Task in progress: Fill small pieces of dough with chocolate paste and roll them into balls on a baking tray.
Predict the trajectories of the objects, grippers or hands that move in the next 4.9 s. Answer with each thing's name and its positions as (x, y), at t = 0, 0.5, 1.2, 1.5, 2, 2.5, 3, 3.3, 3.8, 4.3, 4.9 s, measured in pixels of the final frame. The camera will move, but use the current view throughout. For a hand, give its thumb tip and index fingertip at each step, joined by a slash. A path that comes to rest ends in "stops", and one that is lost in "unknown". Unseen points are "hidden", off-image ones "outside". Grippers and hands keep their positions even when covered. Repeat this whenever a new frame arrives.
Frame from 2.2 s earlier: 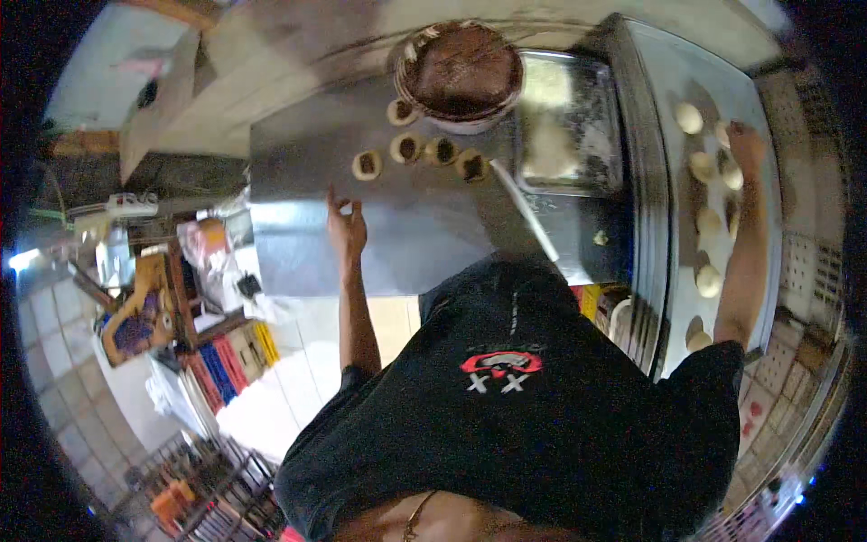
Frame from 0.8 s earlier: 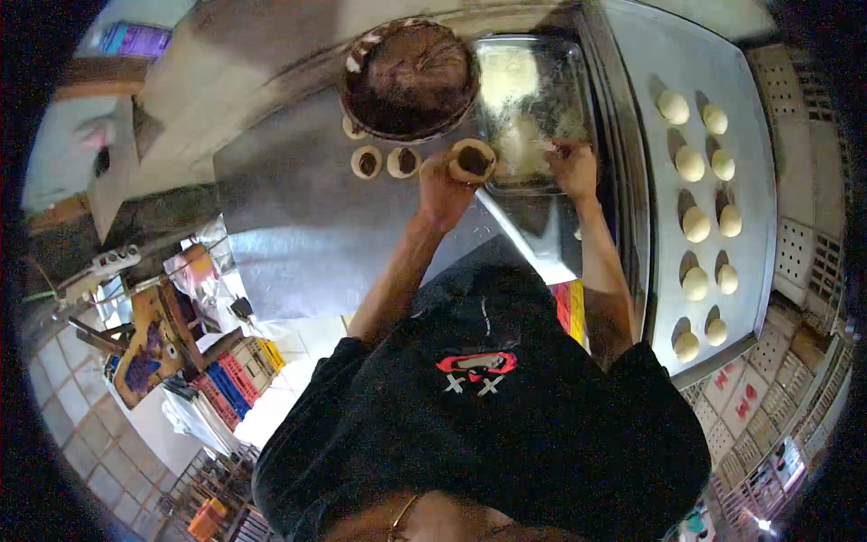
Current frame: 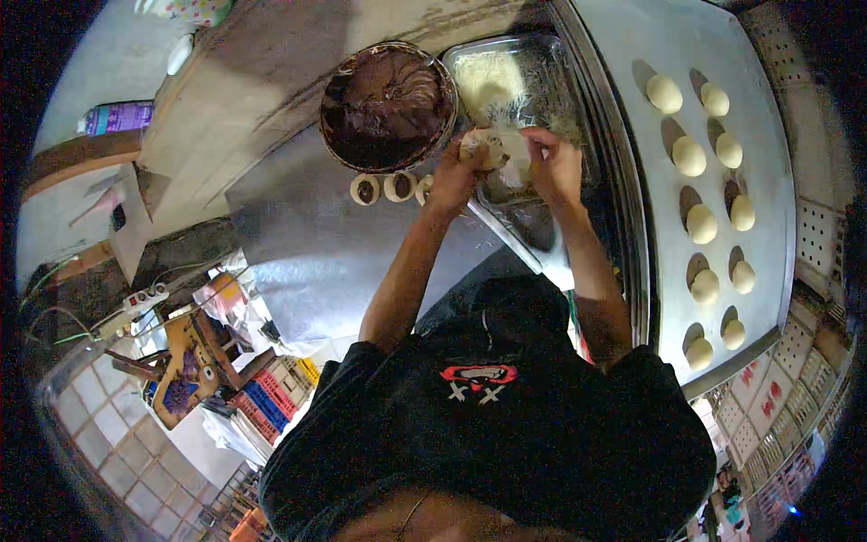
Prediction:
chocolate-filled dough piece: (482, 149) (503, 163) (497, 159) (496, 191) (484, 231) (479, 275) (437, 298) (439, 306) (429, 326) (483, 352) (705, 359)
left hand: (488, 146)/(490, 137) (495, 154)/(504, 141) (484, 157)/(486, 140) (497, 219)/(499, 172) (480, 235)/(479, 214) (466, 271)/(481, 257) (405, 288)/(429, 261) (421, 265)/(445, 267) (409, 286)/(442, 302) (485, 307)/(514, 318) (666, 393)/(687, 341)
right hand: (526, 146)/(524, 134) (506, 178)/(510, 155) (518, 181)/(520, 163) (514, 200)/(517, 186) (496, 243)/(496, 223) (485, 276)/(484, 264) (447, 313)/(450, 306) (438, 337)/(437, 328) (426, 344)/(419, 336) (505, 366)/(492, 362) (696, 369)/(724, 354)

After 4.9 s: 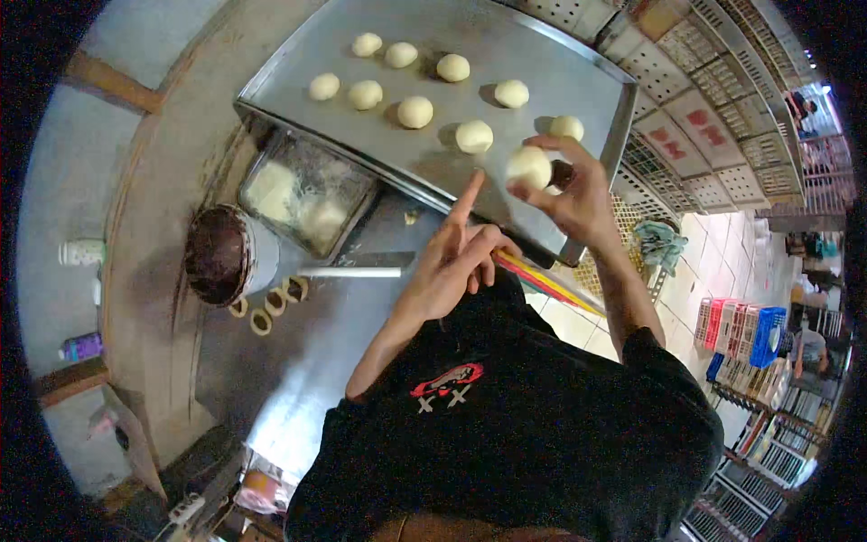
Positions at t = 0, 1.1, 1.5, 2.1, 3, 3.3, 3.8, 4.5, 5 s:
chocolate-filled dough piece: (528, 168) (584, 100) stops
chocolate-filled dough piece: (275, 302) (287, 295) (272, 329) (280, 263) (285, 225) (294, 225) (291, 213) (281, 219) (288, 263)
left hand: (483, 224)/(472, 177) (286, 310)/(287, 313) (271, 348)/(257, 343) (264, 284)/(265, 255) (283, 219)/(284, 215) (285, 227)/(282, 216) (286, 223)/(285, 213) (277, 234)/(261, 213) (280, 266)/(267, 252)
right hand: (519, 182)/(534, 142) (332, 220)/(327, 212) (342, 198)/(341, 192) (345, 209)/(342, 201) (300, 211)/(293, 208) (304, 214)/(298, 210) (296, 216)/(292, 204) (289, 223)/(284, 211) (291, 264)/(280, 256)

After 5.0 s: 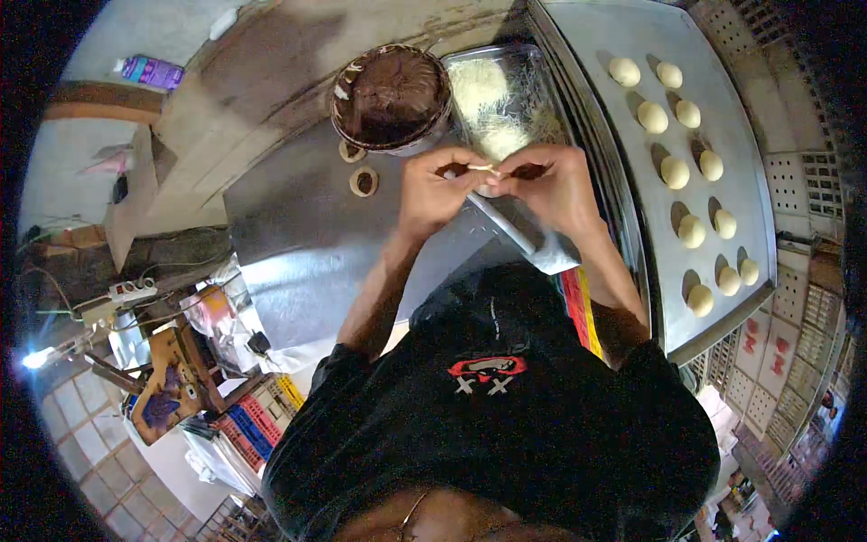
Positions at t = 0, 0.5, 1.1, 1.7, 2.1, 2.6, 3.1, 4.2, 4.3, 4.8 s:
chocolate-filled dough piece: (486, 176) (484, 218) (414, 238) (415, 272) (454, 275) (573, 284) (727, 232) (746, 219) stops
left hand: (489, 177)/(486, 152) (462, 209)/(484, 197) (397, 233)/(398, 201) (410, 231)/(437, 255) (440, 235)/(467, 246) (577, 230)/(604, 274) (643, 267)/(644, 225) (421, 187)/(425, 169) (419, 202)/(418, 180) (418, 204)/(425, 169)
right hand: (502, 186)/(501, 171) (497, 215)/(494, 201) (427, 240)/(425, 231) (424, 288)/(412, 279) (465, 294)/(455, 288) (604, 280)/(593, 276) (714, 238)/(734, 221) (513, 169)/(520, 154) (513, 170)/(522, 156) (501, 163)/(509, 159)

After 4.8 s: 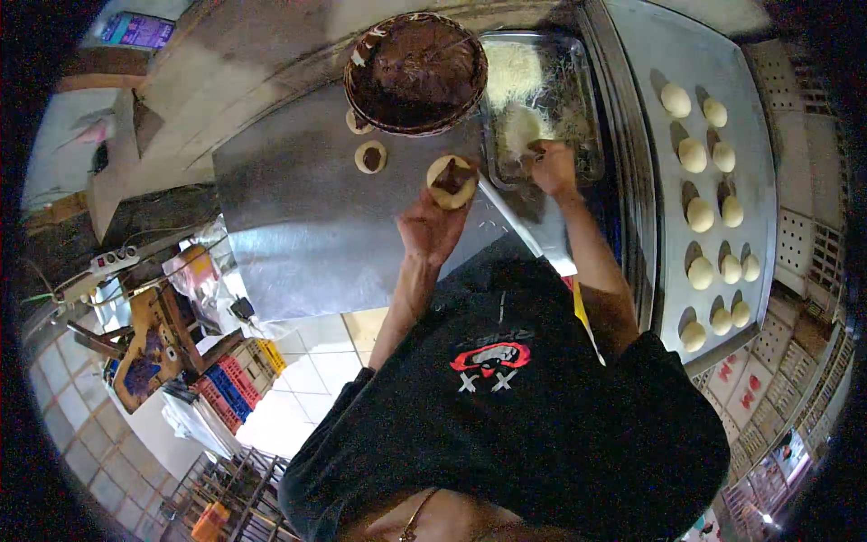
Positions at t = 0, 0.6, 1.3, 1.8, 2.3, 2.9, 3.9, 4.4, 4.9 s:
chocolate-filled dough piece: (451, 180) (503, 132) (522, 154) (514, 145) (530, 168) (509, 198) (422, 257) (402, 279) (413, 289)
left hand: (436, 201)/(447, 161) (509, 142)/(508, 136) (522, 153)/(526, 138) (508, 145)/(509, 129) (523, 198)/(524, 146) (498, 209)/(506, 182) (406, 240)/(417, 212) (391, 242)/(416, 247) (393, 252)/(419, 245)
right hand: (522, 158)/(530, 154) (524, 151)/(515, 126) (528, 158)/(537, 141) (538, 170)/(536, 144) (543, 176)/(544, 155) (522, 201)/(523, 181) (440, 256)/(443, 245) (416, 297)/(406, 288) (428, 308)/(421, 299)

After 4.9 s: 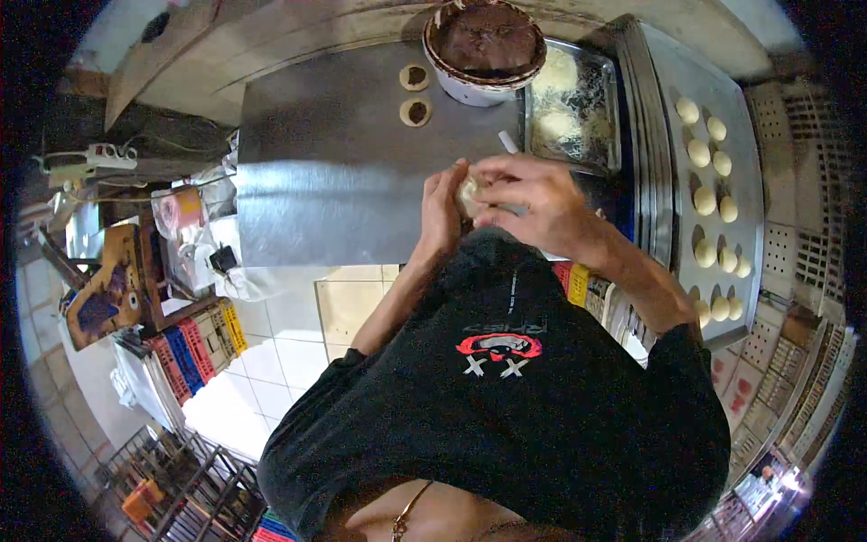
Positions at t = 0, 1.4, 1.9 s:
chocolate-filled dough piece: (473, 195) (743, 220) (751, 209)
left hand: (454, 163)/(474, 168) (543, 174)/(534, 155) (394, 121)/(390, 107)
right hand: (490, 210)/(488, 197) (738, 213)/(748, 217) (666, 112)/(674, 105)

